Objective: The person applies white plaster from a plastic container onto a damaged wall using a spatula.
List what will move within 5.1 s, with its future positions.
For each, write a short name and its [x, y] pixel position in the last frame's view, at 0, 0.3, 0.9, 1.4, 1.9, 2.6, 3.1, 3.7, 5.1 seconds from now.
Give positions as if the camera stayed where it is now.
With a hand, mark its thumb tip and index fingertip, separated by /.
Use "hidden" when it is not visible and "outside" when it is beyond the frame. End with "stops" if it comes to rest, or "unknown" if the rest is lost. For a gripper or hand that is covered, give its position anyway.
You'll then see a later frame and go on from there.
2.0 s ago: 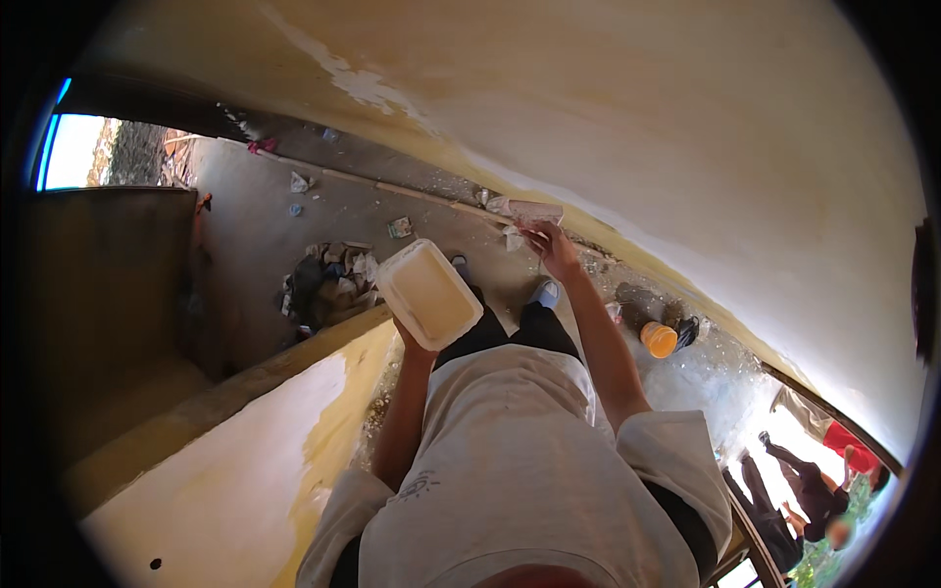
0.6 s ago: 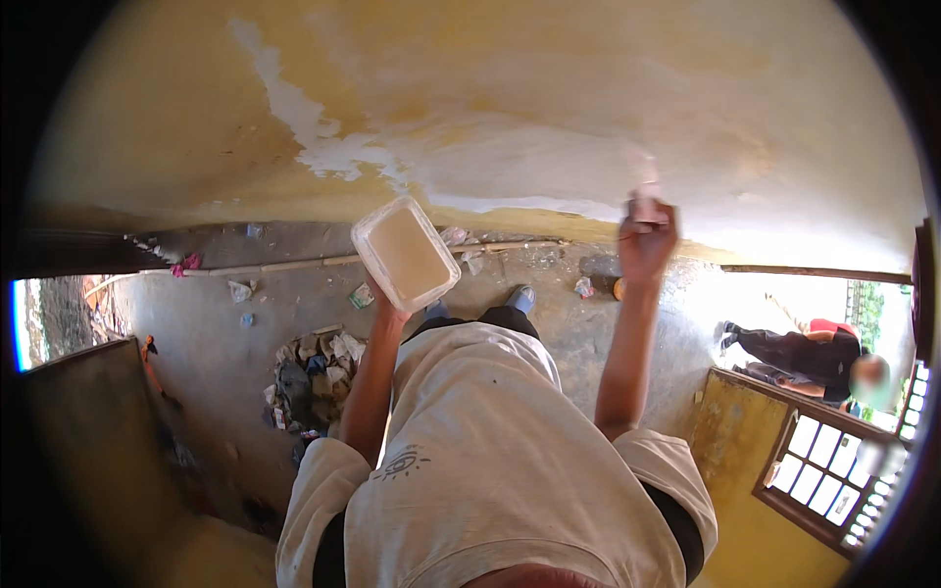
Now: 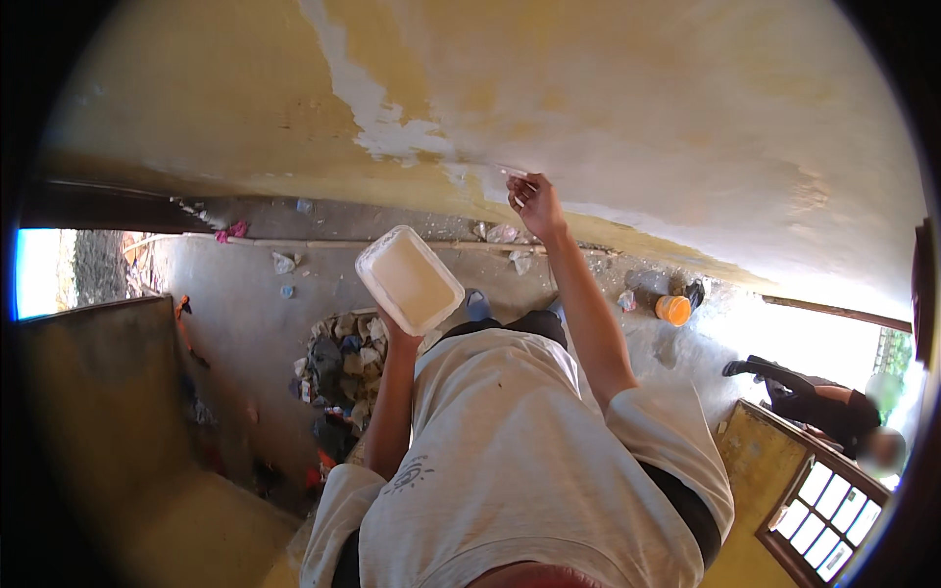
white rectangular plastic container: [410, 279] [435, 250] [400, 284] [439, 260] [442, 265] [399, 299] hidden hidden [452, 329]
wide plastering spatula: [513, 173] [671, 97] [526, 208] [641, 121] [596, 203] [541, 147] [562, 202] [539, 186] [531, 227]
left hand: [381, 289]/[400, 265] [389, 272]/[412, 252] [365, 291]/[391, 267] [406, 253]/[440, 233] [404, 267]/[433, 247] [366, 305]/[393, 277] unknown
right hand: [535, 176]/[525, 179] [708, 145]/[678, 122] [536, 210]/[526, 213] [683, 145]/[659, 131] [606, 214]/[597, 207] [565, 151]/[547, 149] [581, 217]/[573, 215] [556, 189]/[549, 192] [536, 223]/[535, 225]

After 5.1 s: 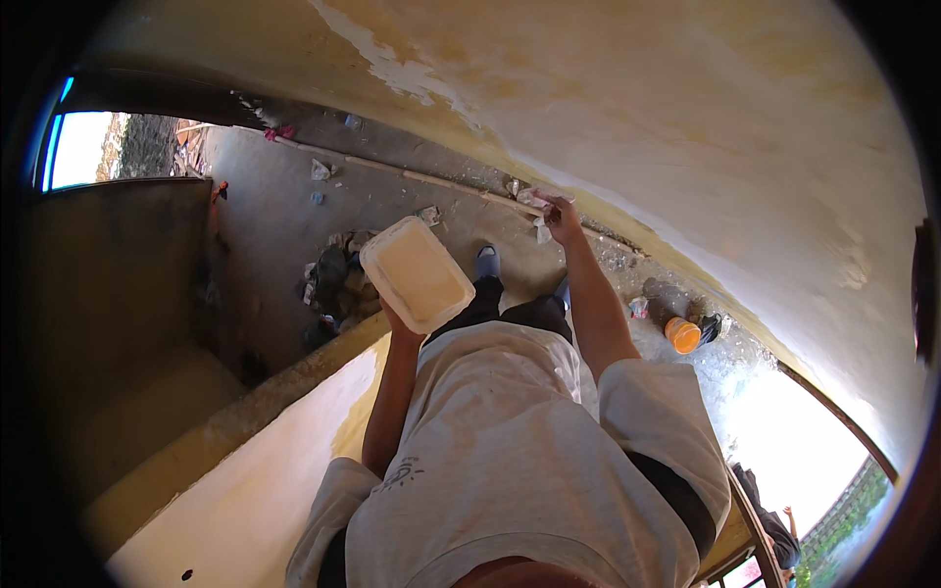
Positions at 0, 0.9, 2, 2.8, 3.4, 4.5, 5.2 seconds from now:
white rectangular plastic container: [418, 273] [511, 229] [502, 253] [460, 248] [451, 193] [412, 200] [401, 195]
wide plastering spatula: [545, 198] [802, 274] [671, 167] [583, 208] [660, 141] [594, 118] [526, 174]
left hand: [382, 278]/[408, 258] [479, 222]/[506, 207] [459, 259]/[488, 235] [417, 254]/[447, 231] [405, 195]/[438, 179] [381, 192]/[411, 180] [372, 192]/[403, 178]
right hand: [552, 196]/[550, 198] [800, 313]/[793, 305] [705, 195]/[688, 184] [591, 212]/[582, 213] [695, 182]/[672, 169] [631, 135]/[614, 128] [539, 180]/[529, 181]

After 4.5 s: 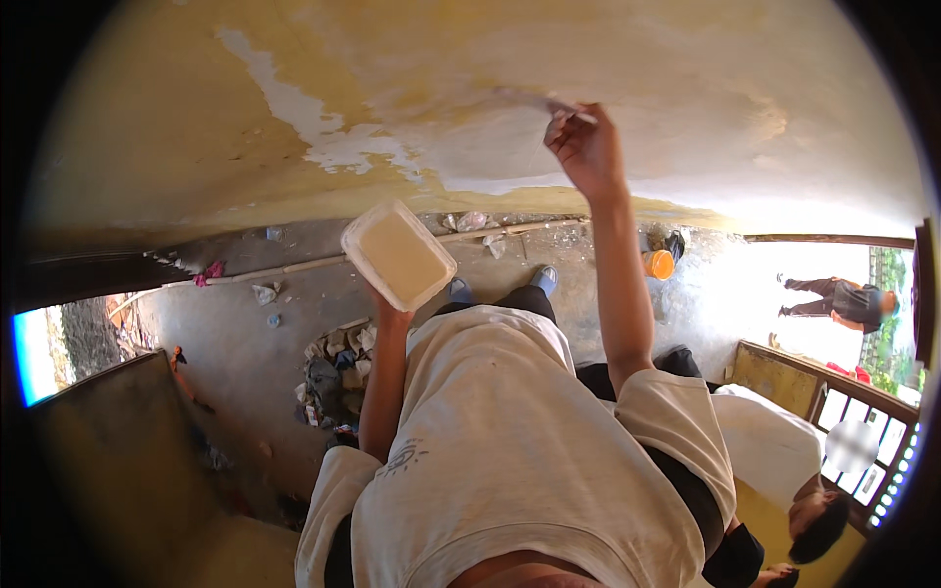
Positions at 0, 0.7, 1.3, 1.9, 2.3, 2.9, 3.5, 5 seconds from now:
white rectangular plastic container: [398, 256] [386, 256] [399, 245] [393, 255] [387, 266] [453, 224] stops
wide plastering spatula: [547, 104] [480, 190] [518, 105] [518, 198] [489, 202] [500, 201] [475, 206] [462, 209]
left hand: [366, 261]/[388, 238] [358, 264]/[380, 240] [365, 249]/[387, 224] [361, 261]/[384, 238] [354, 268]/[376, 246] [420, 210]/[460, 188] [424, 205]/[456, 182] [423, 215]/[449, 199]
right hand: [581, 105]/[565, 106] [494, 189]/[485, 194] [558, 106]/[536, 104] [534, 209]/[526, 207] [510, 211]/[504, 211] [525, 201]/[531, 202] [496, 201]/[501, 201] [468, 217]/[467, 207]

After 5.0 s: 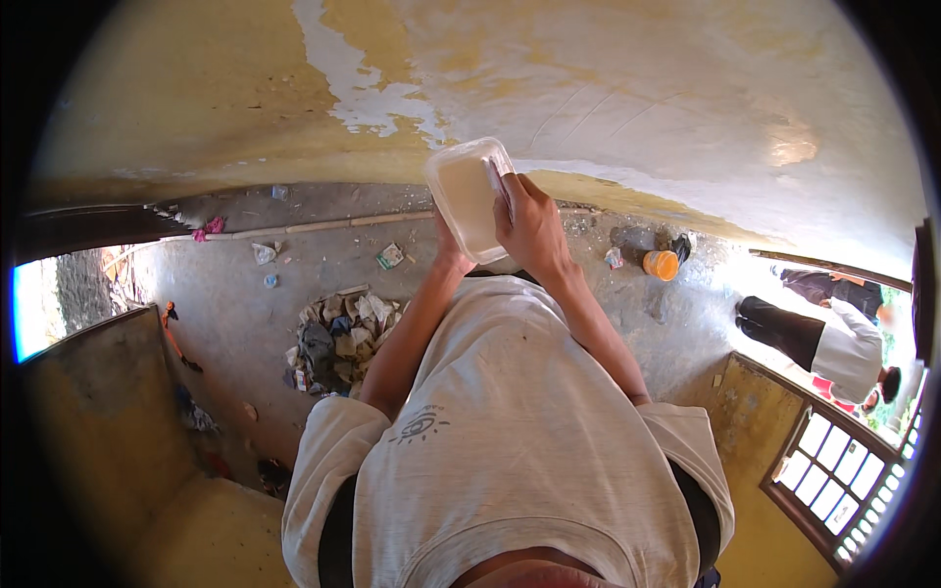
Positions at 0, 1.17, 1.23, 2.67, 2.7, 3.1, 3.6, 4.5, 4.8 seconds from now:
wide plastering spatula: [498, 187] [499, 183] [498, 185] [488, 193] [492, 191] [500, 184] [485, 201] [502, 192] [494, 201]
left hand: [451, 188]/[478, 174] [453, 185]/[484, 167] [454, 185]/[485, 167] [461, 188]/[488, 172] [461, 187]/[487, 171] [457, 182]/[488, 169] [459, 186]/[490, 176] [466, 185]/[498, 174] [459, 185]/[498, 173]
right hand: [504, 196]/[503, 186] [517, 190]/[517, 183] [520, 190]/[520, 183] [503, 202]/[504, 195] [506, 199]/[507, 194] [510, 197]/[515, 185] [504, 207]/[502, 188] [522, 206]/[521, 192] [512, 219]/[513, 206]

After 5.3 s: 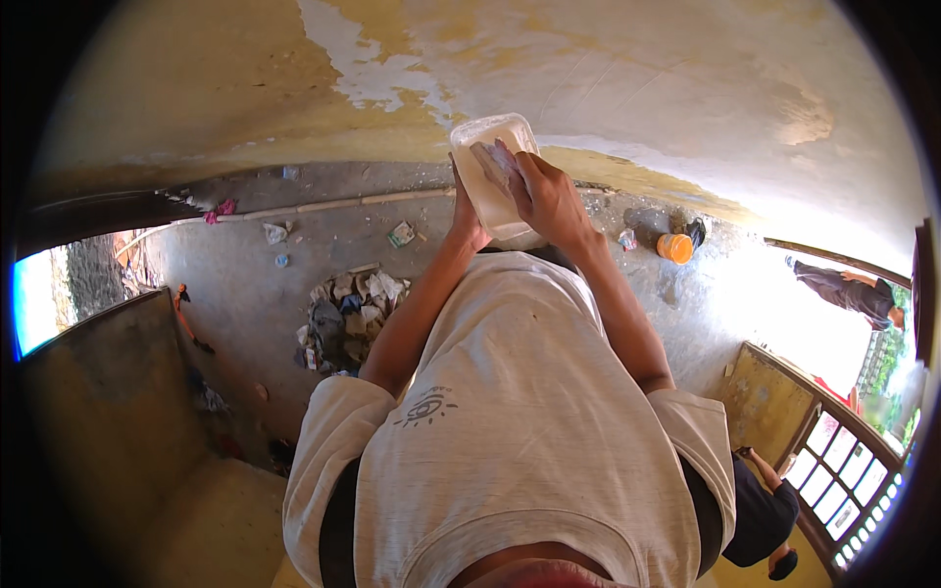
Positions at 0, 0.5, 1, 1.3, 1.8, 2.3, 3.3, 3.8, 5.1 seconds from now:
wide plastering spatula: [497, 169] [481, 186] [503, 169] [496, 175] [521, 172] [482, 171] [503, 164] [505, 157] [491, 168]
left hand: [472, 158]/[501, 149] [451, 165]/[497, 154] [468, 163]/[497, 150] [464, 168]/[494, 156] [455, 168]/[503, 156] [445, 167]/[491, 154] [460, 164]/[497, 153] stops
right hand: [517, 181]/[517, 164] [502, 199]/[506, 188] [521, 174]/[524, 165] [515, 183]/[513, 159] [533, 168]/[538, 167] [492, 183]/[489, 161] [511, 172]/[515, 158] [512, 175]/[507, 149] [509, 182]/[515, 177]

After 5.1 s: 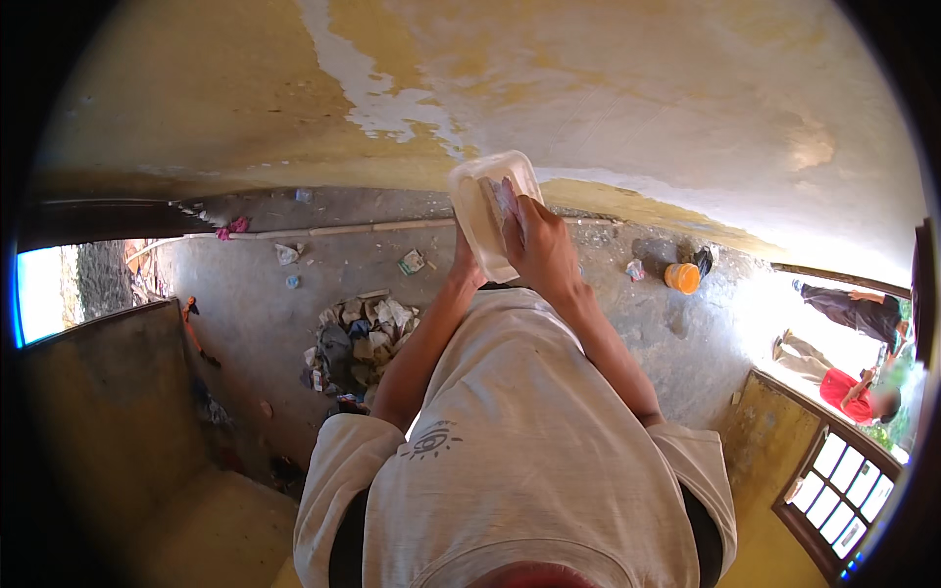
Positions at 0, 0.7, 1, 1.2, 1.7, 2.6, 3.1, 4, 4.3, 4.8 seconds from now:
white rectangular plastic container: [494, 213] [554, 215] [583, 215] [594, 219] [622, 218] [654, 226] [657, 227] [655, 235] [664, 240] [664, 241]
wide plastering spatula: [498, 203] [567, 205] [600, 212] [630, 212] [664, 216] [695, 226] [709, 227] [700, 232] [712, 224] [715, 226]
left hand: [469, 200]/[496, 185] [530, 199]/[557, 188] [556, 199]/[582, 190] [572, 201]/[596, 192] [610, 205]/[626, 193] [642, 213]/[656, 202] [648, 214]/[661, 201] [643, 221]/[656, 213] [651, 221]/[667, 210] [651, 224]/[667, 213]
right hand: [515, 216]/[521, 212] [586, 223]/[592, 220] [620, 226]/[625, 226] [638, 226]/[643, 226] [680, 228]/[683, 228] [707, 239]/[709, 242] [720, 237]/[720, 240] [707, 244]/[708, 242] [716, 236]/[715, 234] [719, 238]/[718, 238]

